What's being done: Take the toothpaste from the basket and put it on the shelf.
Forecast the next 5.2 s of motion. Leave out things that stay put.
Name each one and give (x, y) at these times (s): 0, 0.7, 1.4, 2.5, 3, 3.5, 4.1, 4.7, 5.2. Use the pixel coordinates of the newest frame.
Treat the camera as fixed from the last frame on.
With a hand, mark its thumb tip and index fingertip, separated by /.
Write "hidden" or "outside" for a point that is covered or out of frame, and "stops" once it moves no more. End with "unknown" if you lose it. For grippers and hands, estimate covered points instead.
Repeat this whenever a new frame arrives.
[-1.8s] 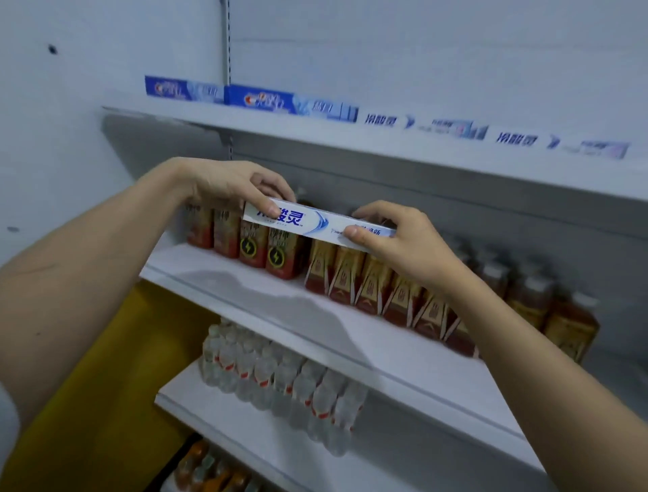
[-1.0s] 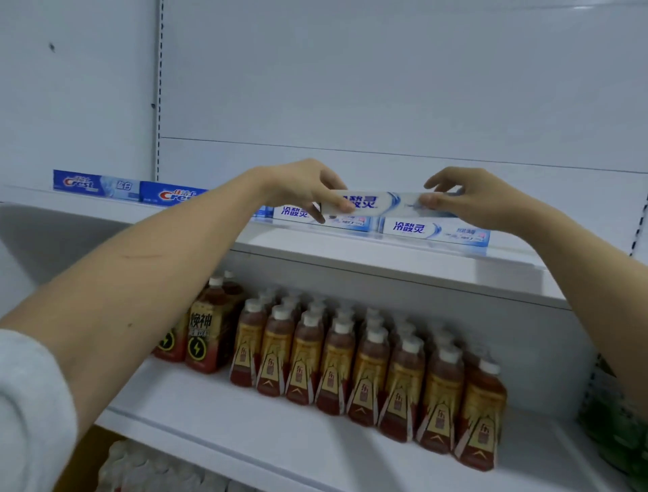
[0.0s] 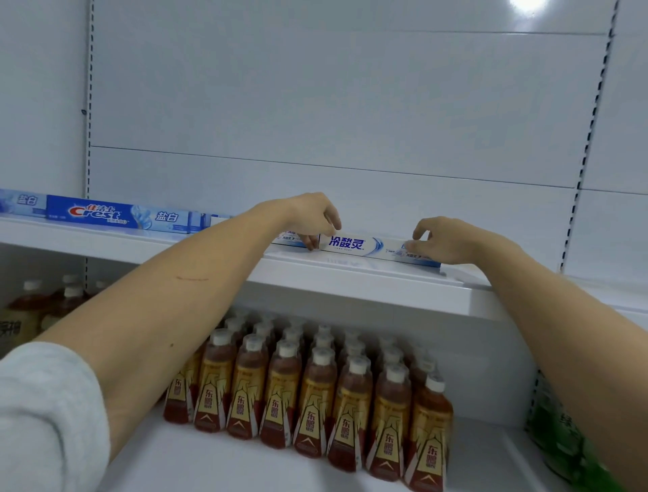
white toothpaste box: (380, 250) (396, 251) stops
left hand: (331, 230)/(338, 230) (227, 140)/(241, 162) outside unknown
right hand: (406, 242)/(416, 242) (314, 152)/(292, 167) (50, 276)/outside outside outside outside outside outside outside

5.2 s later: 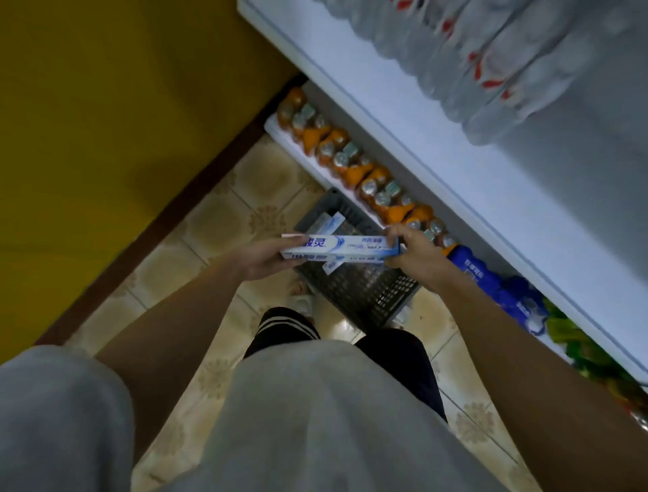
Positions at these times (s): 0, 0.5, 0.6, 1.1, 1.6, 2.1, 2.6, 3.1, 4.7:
white toothpaste box: (339, 248) (375, 221) (400, 214) hidden hidden hidden hidden hidden hidden
left hand: (308, 241)/(312, 243) (338, 200)/(339, 188) (361, 194)/(357, 177) unknown
right hand: (388, 263)/(392, 248) (408, 228)/(416, 211) (436, 220)/(441, 203) unknown

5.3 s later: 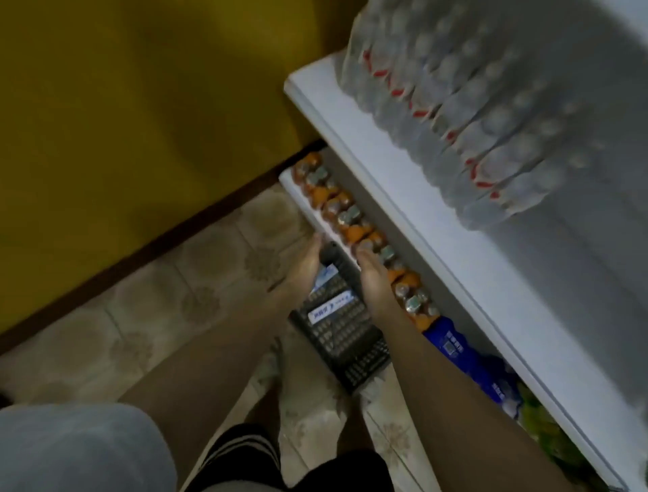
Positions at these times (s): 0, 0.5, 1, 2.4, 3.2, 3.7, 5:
white toothpaste box: (331, 306) (332, 305) (332, 306) (348, 318) (418, 300) (513, 222) hidden
right hand: (354, 253)/(344, 256) (339, 322)/(335, 322) (343, 306)/(350, 298) (373, 320)/(370, 306) (463, 315)/(452, 284) (589, 256)/(590, 207) unknown

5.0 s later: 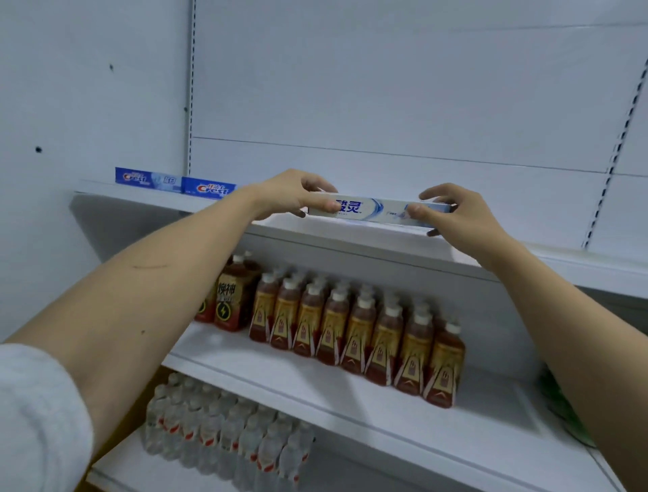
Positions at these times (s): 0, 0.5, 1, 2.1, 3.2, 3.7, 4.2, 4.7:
white toothpaste box: (377, 210) (413, 218) stops
left hand: (339, 207)/(339, 195) (385, 215)/(375, 202) (386, 195)/(373, 189) (134, 322)/(158, 314) outside outside outside outside
right hand: (411, 205)/(420, 200) (441, 214)/(449, 205) (440, 193)/(440, 196) (188, 319)/(168, 322) outside outside outside outside

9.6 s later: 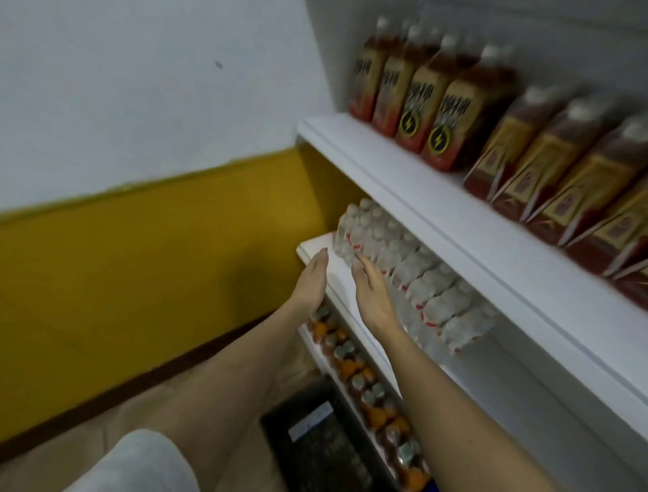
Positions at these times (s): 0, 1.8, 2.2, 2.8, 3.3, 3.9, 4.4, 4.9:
white toothpaste box: (311, 421) (313, 433) (316, 442) (316, 423) (304, 422) (373, 361) (543, 229) hidden
left hand: (324, 254)/(331, 253) (292, 425)/(288, 432) (302, 429)/(296, 434) (289, 387)/(299, 398) (302, 396)/(291, 428) (339, 364)/(350, 360) (455, 204)/(489, 216) unknown
right hand: (353, 266)/(353, 255) (320, 443)/(317, 425) (325, 452)/(325, 430) (336, 418)/(342, 407) (324, 437)/(328, 401) (396, 362)/(403, 366) outside unknown

